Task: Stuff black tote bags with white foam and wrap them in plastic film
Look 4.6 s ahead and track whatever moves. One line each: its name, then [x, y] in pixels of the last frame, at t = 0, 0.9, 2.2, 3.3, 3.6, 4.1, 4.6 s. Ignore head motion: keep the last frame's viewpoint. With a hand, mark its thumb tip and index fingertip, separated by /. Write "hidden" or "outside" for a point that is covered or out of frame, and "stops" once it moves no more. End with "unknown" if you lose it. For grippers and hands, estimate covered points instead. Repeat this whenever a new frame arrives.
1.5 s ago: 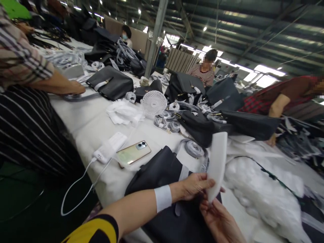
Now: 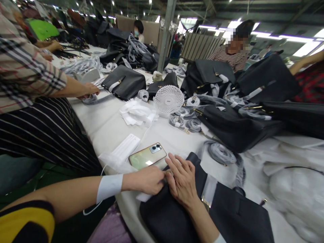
black tote bag: [205, 211] [209, 216] [211, 222] [210, 224] [209, 224] [206, 222] [201, 238]
left hand: [163, 182]/[162, 183] [145, 197]/[142, 195] [156, 201]/[149, 204] [182, 164]/[176, 150] [185, 159]/[183, 153] [178, 156]/[181, 155] [183, 158]/[183, 158]
right hand: [170, 172]/[165, 167] [168, 169]/[166, 174] [170, 171]/[167, 171] [187, 170]/[183, 161] [191, 170]/[187, 162] [186, 166]/[181, 160] [179, 211]/[186, 192]

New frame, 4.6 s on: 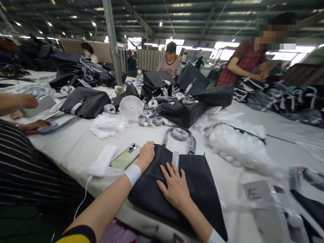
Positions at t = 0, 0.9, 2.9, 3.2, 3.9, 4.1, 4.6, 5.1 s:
clear plastic film strip: hidden hidden [290, 211] [288, 213] [281, 217] [275, 215] [283, 219] [266, 210]
left hand: [154, 145]/[154, 145] [176, 192]/[179, 175] [177, 192]/[179, 176] [177, 192]/[179, 176] [177, 192]/[179, 176] [177, 192]/[178, 176] [177, 192]/[178, 176] [184, 184]/[183, 174]
right hand: [159, 179]/[161, 166] [251, 221]/[254, 224] outside/[304, 189] unknown

